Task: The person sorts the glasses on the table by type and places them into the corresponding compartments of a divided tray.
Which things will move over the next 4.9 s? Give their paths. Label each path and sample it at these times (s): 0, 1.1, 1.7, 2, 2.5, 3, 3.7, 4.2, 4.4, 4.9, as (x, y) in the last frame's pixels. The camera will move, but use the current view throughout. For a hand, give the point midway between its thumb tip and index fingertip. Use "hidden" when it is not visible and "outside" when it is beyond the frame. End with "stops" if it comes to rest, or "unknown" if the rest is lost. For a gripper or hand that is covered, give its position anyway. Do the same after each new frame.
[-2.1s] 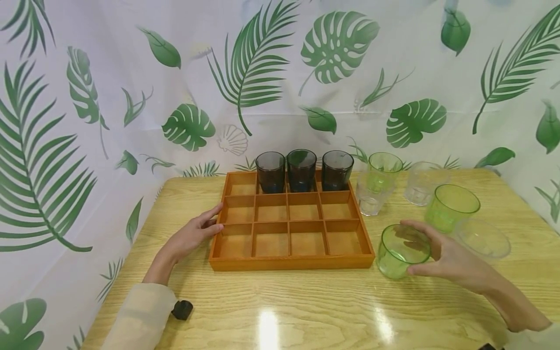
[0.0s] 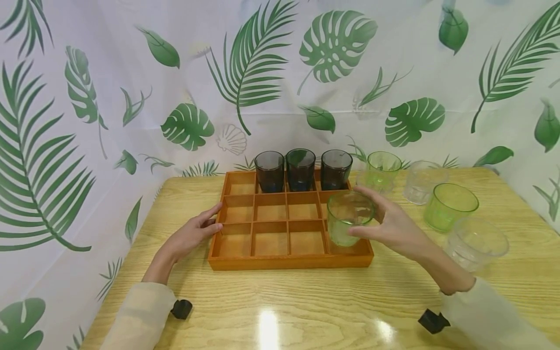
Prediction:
green translucent glass: (348, 218) (279, 229) (267, 215) (269, 201) (271, 193) (269, 200) stops
right hand: (357, 203) (292, 216) (281, 201) (282, 188) (283, 182) (282, 191) (293, 189) (334, 186) (348, 185) (381, 184)

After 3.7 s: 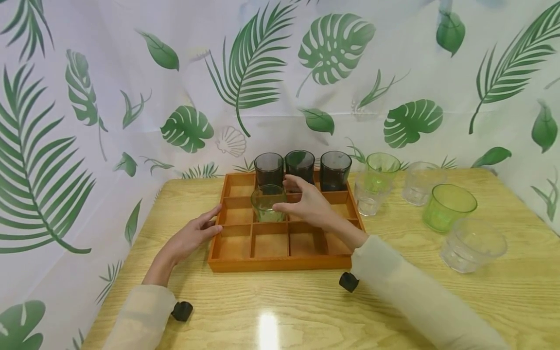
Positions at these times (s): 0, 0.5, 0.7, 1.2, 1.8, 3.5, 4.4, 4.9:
green translucent glass: (449, 208) (449, 208) (449, 208) (449, 208) (449, 208) (449, 208) (449, 199) (447, 188)
right hand: (293, 190) (333, 187) (347, 187) (380, 185) (427, 182) (459, 191) (455, 184) (456, 177)

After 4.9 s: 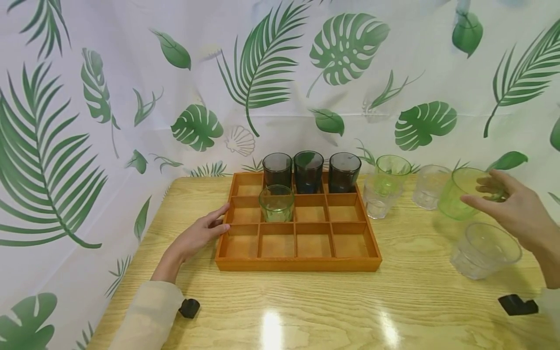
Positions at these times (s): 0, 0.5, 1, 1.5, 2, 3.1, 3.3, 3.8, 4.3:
green translucent glass: (464, 193) (454, 195) (428, 196) (402, 199) (373, 202) (323, 198) (318, 196) (315, 193) (313, 201)
right hand: (469, 181) (459, 182) (434, 184) (409, 185) (381, 188) (333, 185) (328, 180) (326, 180) (323, 192)

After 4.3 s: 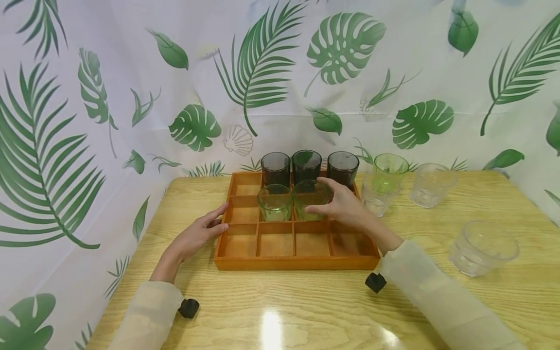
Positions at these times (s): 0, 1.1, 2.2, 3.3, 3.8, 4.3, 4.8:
green translucent glass: (388, 173) (388, 173) (388, 173) hidden (387, 171) (390, 164) (405, 147)
right hand: (321, 191) (362, 180) (399, 158) unknown

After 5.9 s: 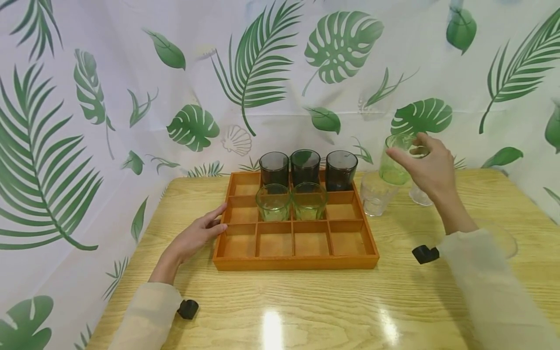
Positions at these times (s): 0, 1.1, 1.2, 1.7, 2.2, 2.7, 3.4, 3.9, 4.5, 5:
green translucent glass: (400, 159) (355, 178) (354, 179) (349, 191) (346, 197) (344, 202) stops
right hand: (402, 147) (360, 162) (359, 164) (354, 177) (349, 184) (350, 192) (366, 181) (393, 180) (400, 184) (391, 184)

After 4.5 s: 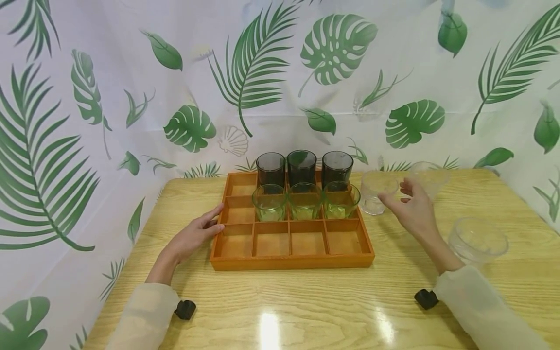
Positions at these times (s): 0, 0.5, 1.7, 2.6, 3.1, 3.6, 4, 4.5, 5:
clear faceted glass: (376, 193) (377, 193) (381, 183) (395, 188) (400, 195) (397, 201) (381, 210) (358, 219) (332, 222)
right hand: (395, 184) (386, 184) (388, 172) (400, 175) (404, 182) (400, 189) (384, 198) (362, 205) (338, 209)

